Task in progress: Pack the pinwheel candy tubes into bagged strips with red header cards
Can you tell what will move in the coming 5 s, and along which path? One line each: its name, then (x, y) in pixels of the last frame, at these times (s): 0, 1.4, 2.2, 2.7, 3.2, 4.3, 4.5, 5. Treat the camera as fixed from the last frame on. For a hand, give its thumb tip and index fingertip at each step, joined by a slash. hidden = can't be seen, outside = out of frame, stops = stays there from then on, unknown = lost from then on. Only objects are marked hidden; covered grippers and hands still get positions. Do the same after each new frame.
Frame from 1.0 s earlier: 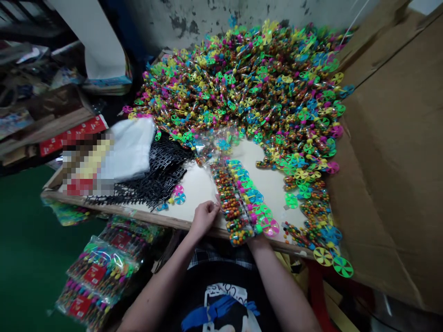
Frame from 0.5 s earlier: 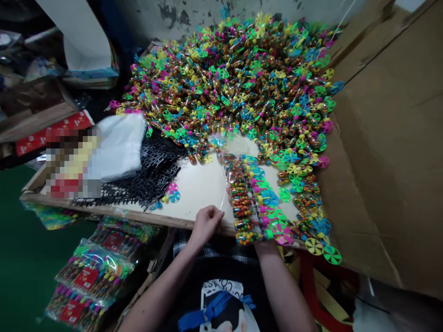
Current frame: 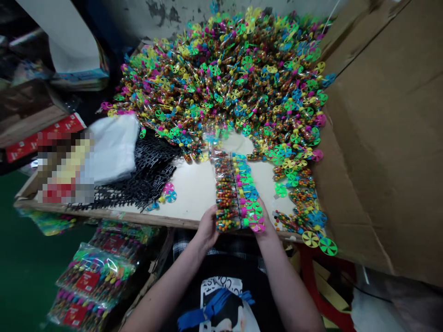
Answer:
clear bag of pinwheel candy tubes: (235, 189) (233, 175) (230, 181) (231, 184) (234, 162) (232, 163) (233, 158) (231, 158)
left hand: (224, 209)/(226, 208) (207, 187)/(207, 191) (227, 156)/(228, 156) (241, 146)/(240, 145) (237, 177)/(240, 178) (228, 204)/(226, 208) (231, 209)/(227, 215) (225, 193)/(223, 174)
right hand: (254, 191)/(242, 194) (241, 193)/(242, 185) (236, 196)/(237, 190) (234, 198)/(236, 189) (240, 186)/(243, 183) (240, 187)/(238, 186) (238, 179)/(238, 179) (235, 178)/(237, 175)

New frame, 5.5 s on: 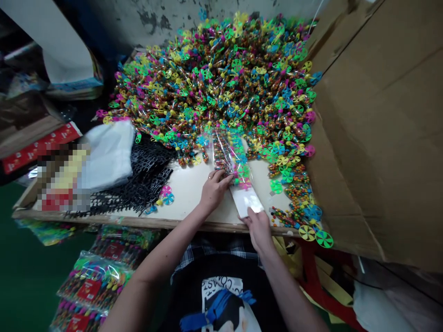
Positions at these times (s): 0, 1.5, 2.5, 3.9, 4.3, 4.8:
clear bag of pinwheel candy tubes: (230, 157) (226, 165) (226, 165) (226, 165) (229, 187) (229, 191)
white rectangular card: (246, 200) (271, 161) stops
left hand: (227, 182)/(233, 176) (206, 200)/(207, 218) (210, 216)/(205, 226) (190, 238)/(189, 230) (205, 234)/(213, 229) (200, 220)/(205, 224)
right hand: (243, 199)/(244, 196) (209, 218)/(207, 220) (212, 224)/(211, 224) (304, 300)/(312, 319) (247, 236)/(241, 229) (252, 219)/(247, 222)

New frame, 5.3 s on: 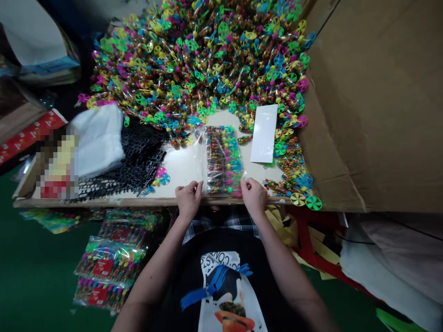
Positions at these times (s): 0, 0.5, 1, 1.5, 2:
clear bag of pinwheel candy tubes: (223, 161) (222, 159) (222, 156) (211, 151) (206, 151)
left hand: (202, 182)/(200, 192) (197, 178)/(197, 174) (223, 190)/(216, 166) (208, 189)/(207, 173) (171, 177)/(180, 172)
right hand: (242, 180)/(243, 190) (247, 178)/(246, 186) (233, 181)/(237, 166) (211, 171)/(216, 161) (224, 125)/(225, 127)

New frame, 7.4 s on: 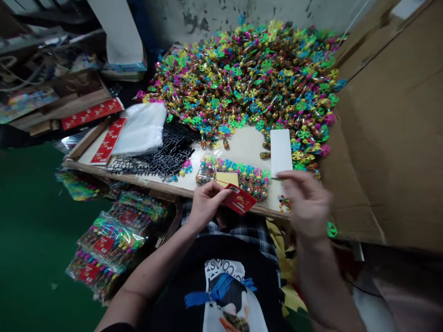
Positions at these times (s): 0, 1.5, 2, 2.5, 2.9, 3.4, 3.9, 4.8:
red header label: (240, 199) (242, 187) (263, 190) (352, 234) (244, 173) (235, 170) (233, 173) (237, 172)
yellow label backing paper: (227, 180) (243, 169) (251, 173) (325, 262) hidden hidden hidden hidden
left hand: (233, 190)/(224, 195) (243, 179)/(237, 185) (243, 173)/(245, 189) (310, 268)/(309, 265) (215, 166)/(214, 168) (220, 170)/(223, 171) (240, 191)/(241, 176) (249, 190)/(241, 166)
right hand: (274, 182)/(269, 175) (246, 179)/(241, 177) (277, 181)/(275, 182) (360, 222)/(363, 223) (240, 163)/(241, 165) (228, 163)/(230, 165) (227, 165)/(227, 167) (262, 180)/(268, 179)

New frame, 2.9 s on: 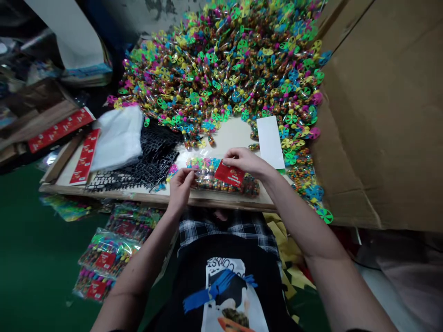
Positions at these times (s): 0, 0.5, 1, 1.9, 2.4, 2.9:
clear bag of pinwheel candy tubes: (218, 176) (222, 178) (222, 178) (232, 170) (234, 179) (208, 210)
red header label: (230, 173) (221, 171) (221, 173) (226, 170) (214, 188) hidden
left hand: (197, 172)/(197, 173) (204, 174)/(208, 174) (230, 192)/(229, 175) (239, 189)/(228, 165) (226, 214)/(223, 188) (144, 227)/(148, 204)
right hand: (224, 163)/(226, 166) (213, 163)/(216, 165) (214, 165)/(214, 167) (253, 176)/(260, 172) (225, 197)/(236, 190) (187, 238)/(199, 214)

